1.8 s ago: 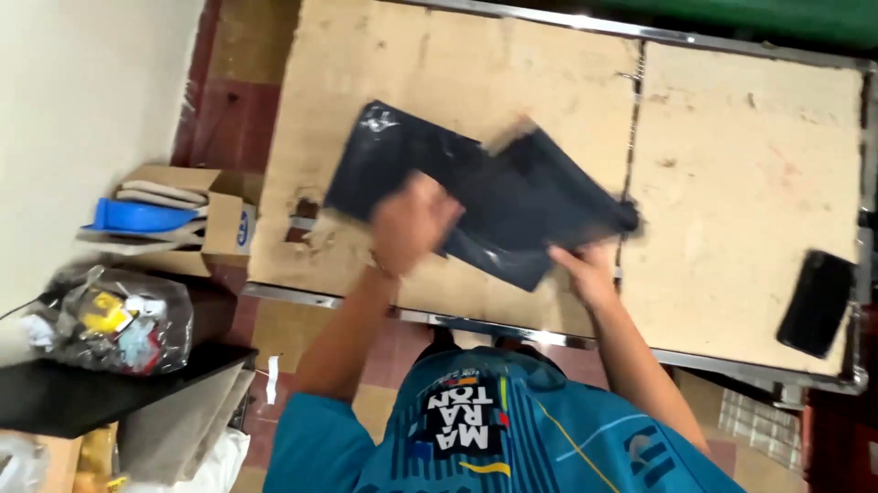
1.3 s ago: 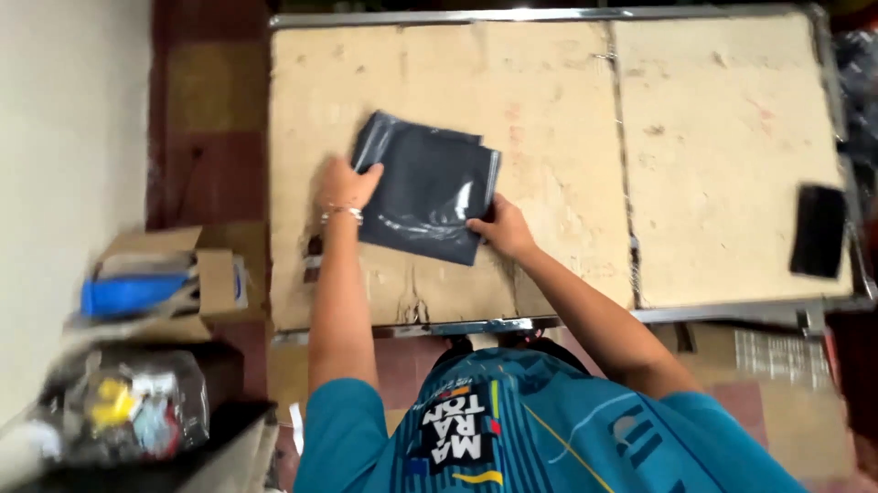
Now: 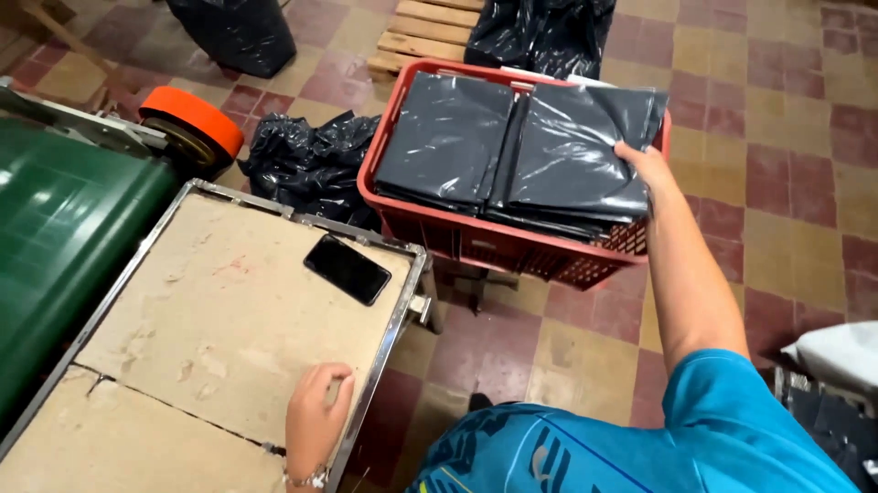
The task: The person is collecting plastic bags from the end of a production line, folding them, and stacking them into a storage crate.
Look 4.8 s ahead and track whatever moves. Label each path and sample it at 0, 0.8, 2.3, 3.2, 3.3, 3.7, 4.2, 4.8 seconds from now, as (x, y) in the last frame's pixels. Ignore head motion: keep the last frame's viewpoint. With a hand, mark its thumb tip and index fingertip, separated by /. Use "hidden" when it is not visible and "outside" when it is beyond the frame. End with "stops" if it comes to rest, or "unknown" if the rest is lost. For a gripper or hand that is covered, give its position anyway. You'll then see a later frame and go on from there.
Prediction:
black plastic bag: (583, 148) (471, 202) hidden hidden hidden hidden hidden hidden
left hand: (348, 383)/(352, 383) outside outside outside outside outside outside outside
right hand: (613, 145)/(615, 148) (283, 296)/(283, 264) outside outside outside outside outside/(90, 492) outside

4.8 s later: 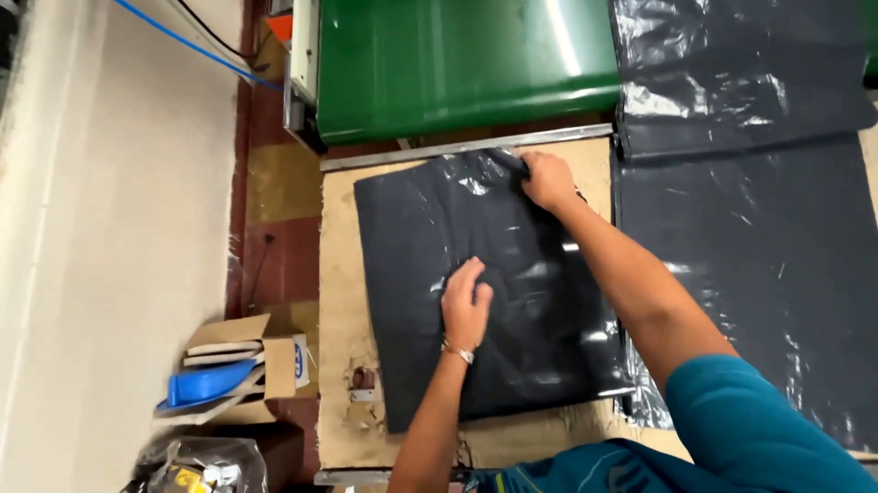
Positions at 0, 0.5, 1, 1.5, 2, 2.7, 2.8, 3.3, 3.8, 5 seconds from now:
black plastic bag: (487, 288) (491, 337) (492, 347) (493, 336) (499, 364) (479, 357) (469, 358) stops
black plastic bag: (752, 212) (752, 212) (752, 212) (752, 212) (752, 212) (752, 212) (752, 212) (755, 238) (829, 280) (713, 269)
left hand: (484, 286)/(481, 264) (347, 296)/(372, 293) (514, 336)/(504, 300) (450, 438)/(429, 395) (442, 346)/(466, 377) (497, 368)/(485, 336) (595, 400)/(610, 360) (660, 436)/(676, 373) (666, 428)/(698, 418) (620, 199)/(600, 198)
right hand: (525, 181)/(527, 160) (581, 368)/(578, 368) (468, 362)/(473, 304) (483, 387)/(483, 335) (526, 449)/(519, 461) (829, 398)/(863, 394) (838, 394)/outside (859, 366)/(868, 351) outside (841, 186)/(861, 182)

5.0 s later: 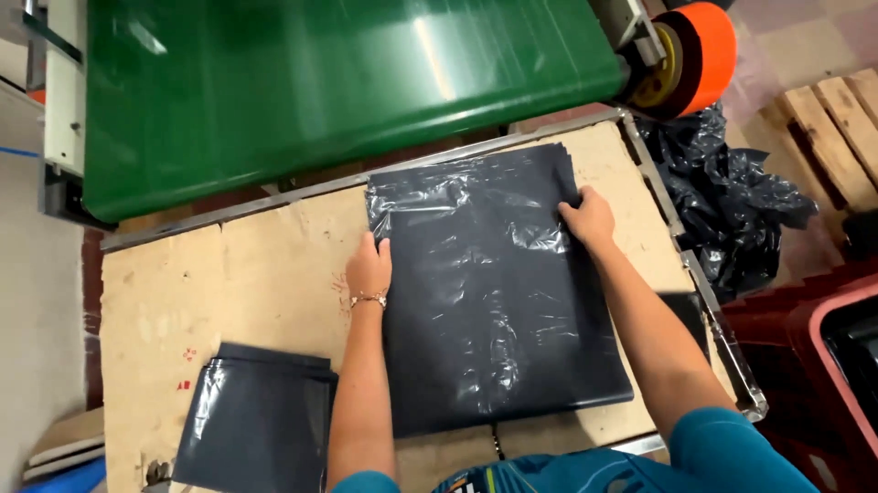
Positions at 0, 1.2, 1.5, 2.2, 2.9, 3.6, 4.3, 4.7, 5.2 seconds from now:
black plastic bag: (494, 288) (489, 348) (501, 351) (527, 414) (544, 392) (226, 454) (193, 451) (244, 440) outside
left hand: (388, 241)/(375, 242) (365, 314)/(358, 303) (434, 436)/(423, 402) (478, 342)/(490, 386) (497, 360)/(486, 351) (170, 450)/(152, 453) (231, 433)/(168, 418) (237, 384)/(217, 376) (345, 479)/(328, 473)
right hand: (558, 206)/(575, 201) (612, 375)/(592, 368) (606, 375)/(589, 367) (560, 483)/(537, 466) (585, 433)/(590, 443) (314, 443)/(317, 437) outside outside/(250, 440) (395, 489)/(394, 439)

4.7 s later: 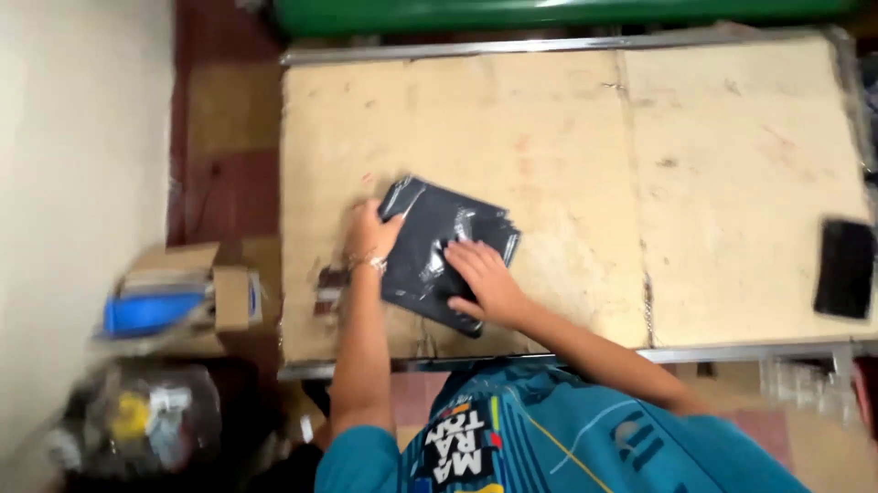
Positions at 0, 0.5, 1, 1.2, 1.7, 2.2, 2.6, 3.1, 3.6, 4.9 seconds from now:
black plastic bag: (442, 251) (632, 283) outside outside outside outside outside outside stops
left hand: (404, 215)/(384, 205) (625, 264)/(622, 250) outside outside outside outside outside (714, 357)/(714, 347) (522, 300)/(523, 280) (463, 210)/(465, 203)
right hand: (447, 305)/(446, 253) (644, 294)/(647, 253) outside outside outside outside outside outside (622, 239)/(648, 212) (626, 238)/(650, 210)

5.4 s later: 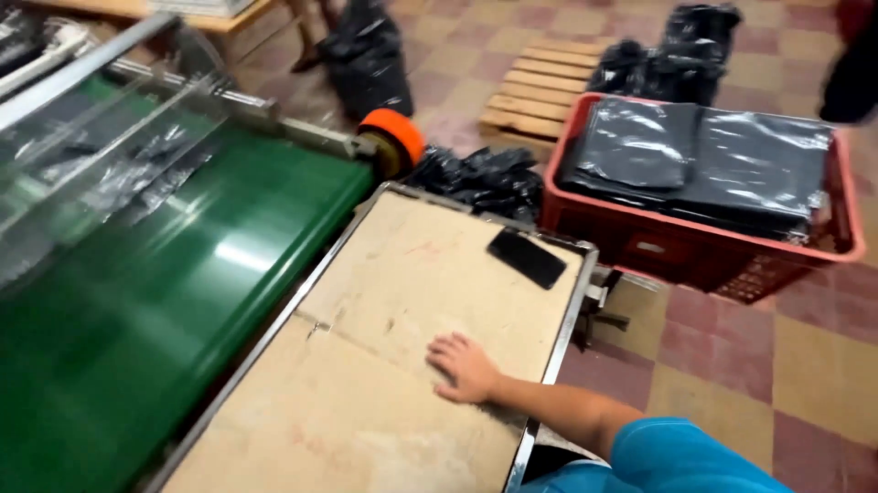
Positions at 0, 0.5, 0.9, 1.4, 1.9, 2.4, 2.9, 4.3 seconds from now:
black plastic bag: outside outside outside outside (143, 441) outside outside outside
black plastic bag: (144, 171) (144, 171) (144, 171) (144, 171) (295, 255) (353, 276) stops
left hand: (331, 464)/(324, 456) outside/(254, 488) (197, 490)/(220, 471) (146, 486)/(180, 453) outside outside outside outside
right hand: (432, 387)/(426, 355) (381, 319)/(383, 311) (342, 288)/(341, 293) (329, 246)/(326, 261) (432, 354)/(424, 366) outside (319, 427)/(325, 412) (250, 427)/(221, 406)

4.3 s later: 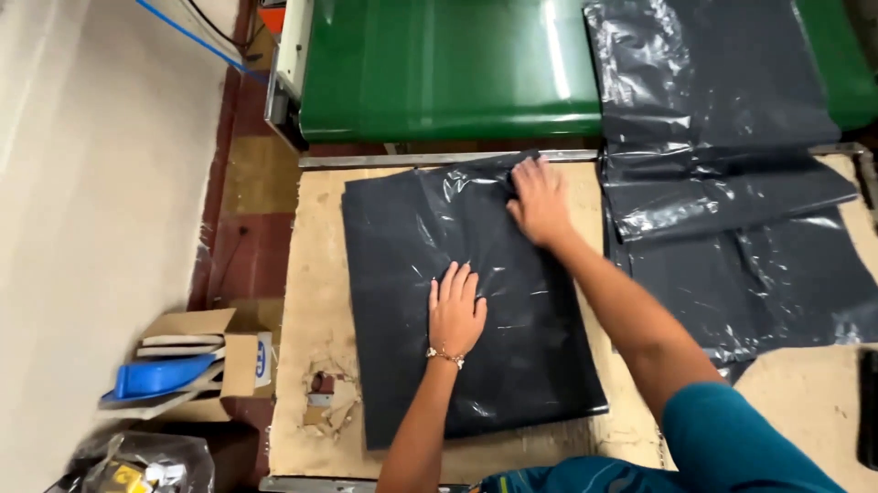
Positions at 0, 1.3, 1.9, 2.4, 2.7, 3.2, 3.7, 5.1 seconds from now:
black plastic bag: (466, 301) (472, 377) (483, 363) (483, 364) (449, 375) (458, 389) stops
black plastic bag: (720, 185) (720, 185) (720, 185) (720, 185) (720, 185) (739, 213) (760, 219) (777, 464)
left hand: (482, 301)/(476, 275) (474, 347)/(457, 318) (415, 452)/(404, 458) (397, 354)/(414, 356) (392, 368)/(378, 368) (635, 302)/(601, 298) (677, 300)/(631, 286) outside
right hand: (509, 209)/(514, 173) (487, 395)/(487, 342) (465, 446)/(459, 389) (538, 423)/(526, 422) (610, 409)/(601, 398) (851, 269)/outside (861, 280)/(850, 257) outside

